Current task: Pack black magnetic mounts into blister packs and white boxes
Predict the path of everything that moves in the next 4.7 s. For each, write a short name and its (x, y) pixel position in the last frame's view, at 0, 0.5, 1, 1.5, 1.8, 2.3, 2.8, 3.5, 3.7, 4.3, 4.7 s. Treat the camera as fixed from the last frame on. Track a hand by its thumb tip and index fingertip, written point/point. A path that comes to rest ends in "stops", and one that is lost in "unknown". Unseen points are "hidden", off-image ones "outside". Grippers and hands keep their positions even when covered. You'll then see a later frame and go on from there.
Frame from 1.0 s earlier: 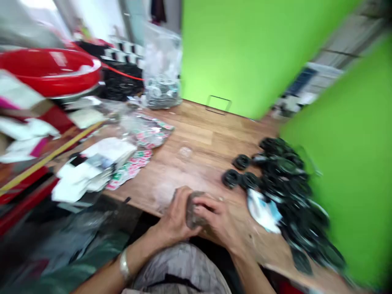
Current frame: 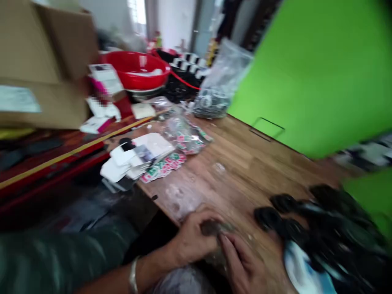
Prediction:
stack of clear blister trays: (216, 233) (212, 227) (229, 235) (224, 225) (219, 223) (216, 223) (222, 228) (204, 212) (212, 224) (203, 208) (219, 226)
clear blister tray: hidden hidden hidden hidden hidden hidden hidden hidden hidden (234, 196) (217, 170)
left hand: (219, 237)/(225, 221) (216, 241)/(214, 210) (225, 247)/(225, 218) (217, 228)/(218, 209) (217, 232)/(216, 206) (209, 217)/(207, 198) (215, 239)/(218, 214) (200, 215)/(198, 193) (210, 237)/(213, 210) (200, 206)/(198, 189) (214, 236)/(216, 211)

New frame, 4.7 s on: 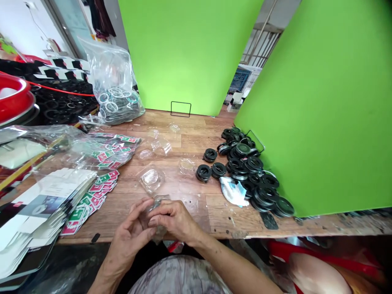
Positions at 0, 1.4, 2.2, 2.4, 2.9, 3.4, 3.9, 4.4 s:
black round magnetic mount: (204, 172) (204, 172) (204, 172) (204, 172) (204, 172) (204, 172) (203, 171) (185, 189)
clear blister tray: (162, 148) (162, 148) (161, 145) (155, 143) (179, 209) (178, 219) hidden hidden
left hand: (155, 226)/(152, 203) (158, 221)/(159, 199) (151, 203)/(156, 197) (148, 202)/(152, 199) (179, 225)/(166, 184) (168, 224)/(169, 201) (170, 211)/(180, 198) (191, 196)/(187, 182)
right hand: (147, 221)/(146, 225) (166, 214)/(158, 217) (159, 150)/(160, 149) (162, 149)/(163, 152) (189, 208)/(192, 210) (182, 223)/(177, 223) (198, 178)/(201, 166) (226, 194)/(225, 185)

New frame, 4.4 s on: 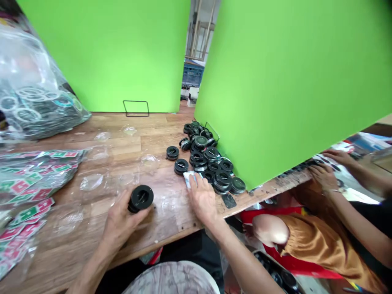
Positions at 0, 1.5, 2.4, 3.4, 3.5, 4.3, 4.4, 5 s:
black round magnetic mount: (141, 198) (77, 211) (88, 209) stops
black round magnetic mount: (181, 167) (181, 167) (179, 176) (142, 193) (147, 192) (122, 185) stops
black round magnetic mount: (172, 153) (172, 153) (172, 153) (172, 153) (172, 153) (156, 194) (156, 204) (149, 220)
blue and white cloth: (193, 179) (192, 188) hidden (189, 201) (191, 200) (197, 192) (197, 192) (174, 183)
clear blister tray: (149, 162) (155, 154) (147, 201) (147, 199) (149, 198) (123, 188) stops
left hand: (149, 203)/(143, 189) (113, 203)/(109, 190) (151, 201)/(135, 174) (144, 199)/(142, 185) (151, 195)/(149, 183) (162, 202)/(154, 187) (162, 206)/(158, 196) (151, 217)/(156, 206)
right hand: (188, 189)/(187, 180) (149, 169)/(148, 162) (173, 185)/(179, 170) (190, 190)/(190, 187) (190, 191)/(189, 187) (159, 190)/(157, 174) (170, 204)/(168, 186) (166, 198)/(163, 184)

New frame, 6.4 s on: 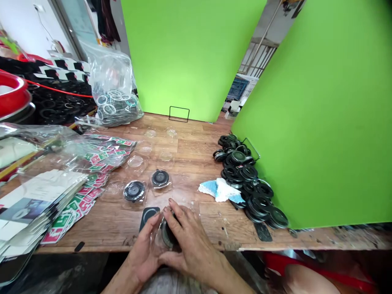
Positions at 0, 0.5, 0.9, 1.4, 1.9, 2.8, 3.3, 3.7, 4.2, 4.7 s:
black round magnetic mount: (168, 234) (173, 158) stops
black round magnetic mount: hidden hidden (238, 181) (180, 212) (187, 228) (181, 181) (183, 176) stops
black round magnetic mount: hidden hidden hidden hidden hidden (261, 196) (174, 215) (193, 236) (214, 210) (220, 213)
blue and white cloth: (220, 190) (220, 190) (220, 190) (220, 190) (192, 216) (223, 211) (212, 200) (199, 238) (226, 199) (226, 199)
clear blister tray: (135, 162) (135, 162) (135, 162) (135, 162) (135, 162) (135, 162) (135, 162) (135, 162) (135, 162) (160, 183)
clear blister tray: hidden hidden hidden (192, 199) (192, 199) (183, 183) (183, 179) stops
left hand: (161, 213)/(172, 209) (114, 186)/(113, 186) unknown
right hand: (164, 247)/(165, 207) (179, 180)/(184, 165) (229, 178)/(234, 176) (202, 204)/(200, 188) (200, 218)/(195, 217) (248, 196)/(259, 188) (215, 209)/(213, 204) (203, 212)/(196, 199) (205, 216)/(213, 196) (217, 213)/(222, 199)

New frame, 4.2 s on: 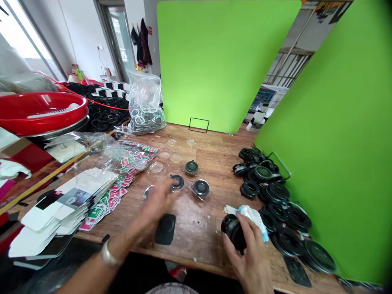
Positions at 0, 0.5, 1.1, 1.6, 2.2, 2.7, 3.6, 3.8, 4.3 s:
black round magnetic mount: (234, 231) (241, 236) (199, 225) (194, 227) (199, 234) (196, 230) (177, 207) stops
black round magnetic mount: hidden hidden hidden hidden hidden (289, 240) (299, 243) (296, 246) (210, 231)
clear blister tray: (157, 168) (178, 191) (199, 227) (194, 230) (200, 237) (197, 235) (177, 209) stops
left hand: (181, 195)/(181, 192) (169, 192)/(166, 200) (200, 239)/(198, 214) (197, 215)/(199, 206) (200, 223)/(201, 212) (187, 232)/(194, 215) (204, 231)/(211, 220) (220, 243)/(227, 226) (218, 245)/(207, 218)
right hand: (223, 235)/(233, 215) (237, 235)/(244, 220) (215, 235)/(212, 216) (207, 233)/(203, 226) (205, 234)/(199, 230) (208, 238)/(206, 253) (275, 238)/(276, 225) (289, 251)/(290, 230) (243, 226)/(240, 222)

